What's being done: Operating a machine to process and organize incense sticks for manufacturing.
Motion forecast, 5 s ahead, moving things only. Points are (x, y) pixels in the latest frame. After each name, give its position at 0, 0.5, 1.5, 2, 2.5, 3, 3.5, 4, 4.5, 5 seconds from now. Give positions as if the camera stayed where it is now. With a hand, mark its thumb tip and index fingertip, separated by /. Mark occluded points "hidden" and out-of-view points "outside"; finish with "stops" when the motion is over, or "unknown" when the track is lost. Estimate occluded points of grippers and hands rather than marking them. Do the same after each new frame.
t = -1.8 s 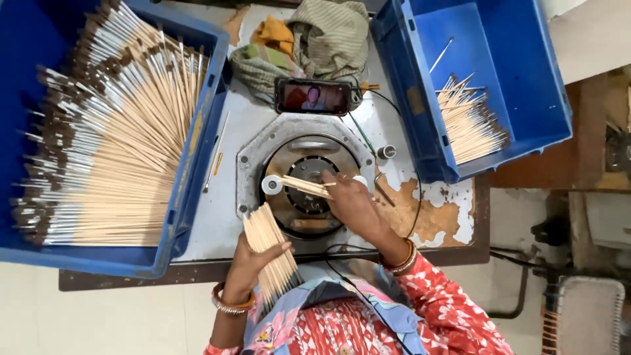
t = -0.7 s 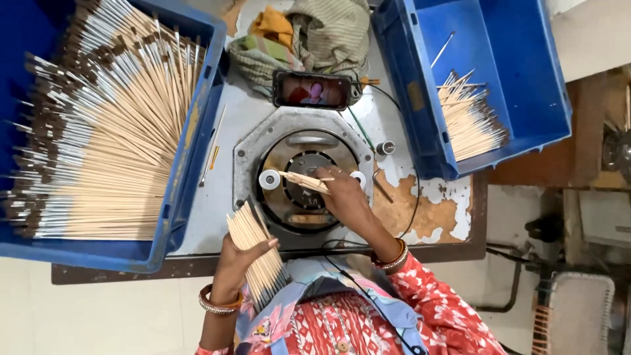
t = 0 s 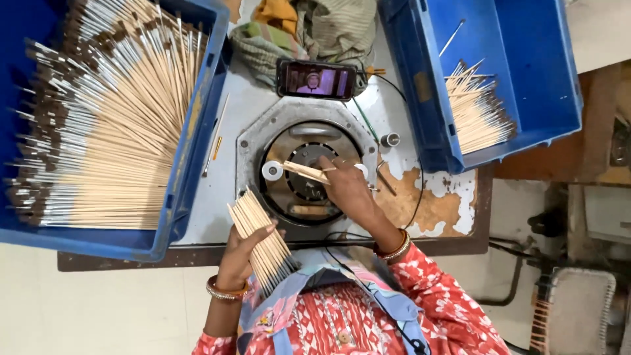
large bundle of wooden-handled brushes: (261, 242) (271, 233) (268, 238) (278, 234) (260, 244) (269, 229) (268, 238) (265, 244) (277, 232) (260, 248)
small bunch of wooden-handled brushes: (315, 175) (351, 184) (316, 178) (304, 222) (315, 180) (337, 174) (313, 198) (317, 180) (307, 223) (317, 183)
left hand: (269, 230)/(267, 220) (288, 225)/(280, 210) (276, 224)/(273, 213) (295, 238)/(292, 218) (269, 234)/(267, 225) (286, 222)/(281, 217) (284, 231)/(280, 221) (278, 233)/(272, 224) (296, 234)/(293, 210) (271, 237)/(266, 226)
right hand: (327, 183)/(322, 164) (338, 200)/(339, 186) (331, 179)/(327, 157) (313, 226)/(312, 213) (324, 183)/(319, 168) (338, 196)/(336, 175) (318, 203)/(313, 184) (334, 183)/(328, 163) (323, 225)/(310, 208) (330, 187)/(326, 170)

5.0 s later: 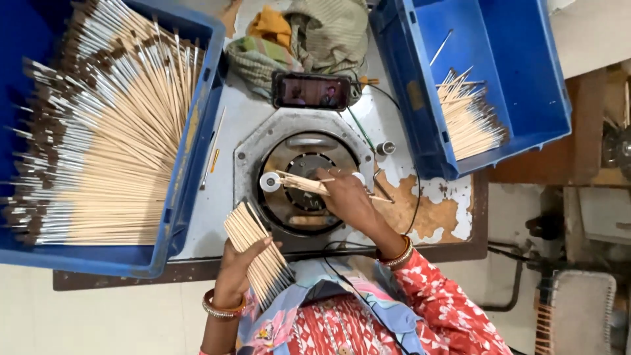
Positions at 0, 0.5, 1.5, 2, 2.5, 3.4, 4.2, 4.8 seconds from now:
large bundle of wooden-handled brushes: (257, 252) (269, 236) (283, 247) (285, 251) (288, 252) (254, 250) (236, 238) (252, 253)
small bunch of wooden-handled brushes: (312, 185) (321, 180) (324, 195) (326, 199) (326, 202) (459, 121) hidden hidden
thin bunch of wooden-handled brushes: hidden hidden hidden hidden hidden hidden (360, 155) (326, 181)
left hand: (268, 241)/(263, 230) (286, 227)/(277, 217) (300, 248)/(292, 227) (305, 253)/(292, 232) (309, 253)/(296, 232) (263, 239)/(257, 229) (255, 227)/(249, 220) (259, 240)/(254, 227)
right hand: (325, 189)/(320, 173) (334, 194)/(327, 178) (312, 214)/(318, 217) (311, 217)/(320, 216) (312, 220)/(316, 215) (461, 127)/(462, 117) (377, 158)/(365, 163) (313, 183)/(310, 178)

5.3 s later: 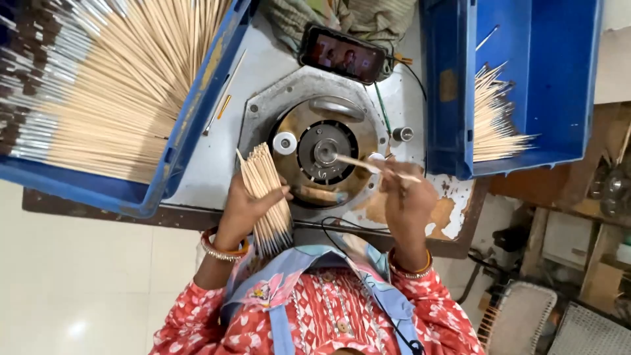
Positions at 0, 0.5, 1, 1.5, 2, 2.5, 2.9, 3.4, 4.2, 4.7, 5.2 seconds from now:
large bundle of wooden-handled brushes: (266, 200) (263, 208) (261, 203) (286, 208) (256, 208) (268, 199) (258, 208) (286, 205) (255, 208) (284, 209) (255, 196)
thin bunch of wooden-handled brushes: (378, 169) (364, 148) (329, 148) (307, 192) (318, 151) (361, 156) (319, 151) (306, 205) (322, 153) (308, 198) (325, 148)
left hand: (284, 189)/(280, 182) (282, 207)/(281, 188) (278, 192)/(271, 178) (303, 211)/(304, 189) (270, 197)/(265, 181) (287, 191)/(283, 180) (273, 201)/(271, 189) (298, 216)/(303, 195) (270, 201)/(268, 185) (303, 217)/(303, 194) (273, 185)/(267, 180)
right hand: (381, 175)/(373, 173) (340, 157)/(333, 156) (344, 161)/(339, 143) (314, 203)/(316, 193) (334, 157)/(332, 149) (351, 179)/(350, 165) (330, 159)/(331, 153) (324, 215)/(324, 205) (332, 160)/(329, 154) (326, 206)/(324, 195) (339, 169)/(338, 157)

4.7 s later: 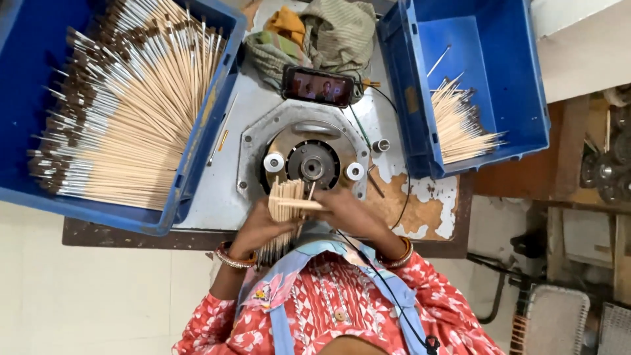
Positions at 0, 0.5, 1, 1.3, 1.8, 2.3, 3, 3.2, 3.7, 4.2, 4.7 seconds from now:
large bundle of wooden-handled brushes: (283, 217) (258, 210) (269, 214) (283, 217) (259, 210) (269, 218) (256, 213) (273, 208) (253, 220) (258, 209) (265, 220)
thin bunch of wooden-handled brushes: (302, 204) (314, 162) (292, 202) (300, 210) (314, 162) (295, 204) (319, 167) (300, 196) (309, 167) (319, 157) (305, 187)
left hand: (300, 222)/(299, 202) (273, 199)/(267, 195) (288, 215)/(283, 197) (299, 225)/(302, 202) (275, 202)/(268, 193) (290, 221)/(286, 201) (272, 211)/(269, 201) (293, 212)/(290, 196) (263, 213)/(261, 204) (271, 197)/(270, 194) (284, 219)/(280, 201)
right hand: (318, 210)/(315, 201) (329, 179)/(326, 168) (308, 200)/(305, 190) (318, 211)/(314, 198) (332, 173)/(327, 159) (309, 204)/(301, 187) (319, 177)/(313, 166) (312, 208)/(310, 199) (323, 170)/(317, 162) (342, 168)/(339, 157) (313, 188)/(307, 175)

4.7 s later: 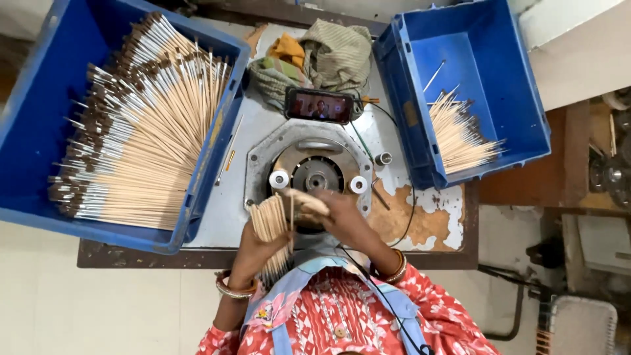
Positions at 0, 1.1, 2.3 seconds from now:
thin bunch of wooden-handled brushes: (309, 202) (331, 176) (313, 179)
left hand: (290, 235)/(286, 218) (282, 221)/(280, 212) (277, 223)/(278, 215)
right hand: (317, 203)/(310, 191) (337, 186)/(339, 178) (325, 185)/(317, 178)

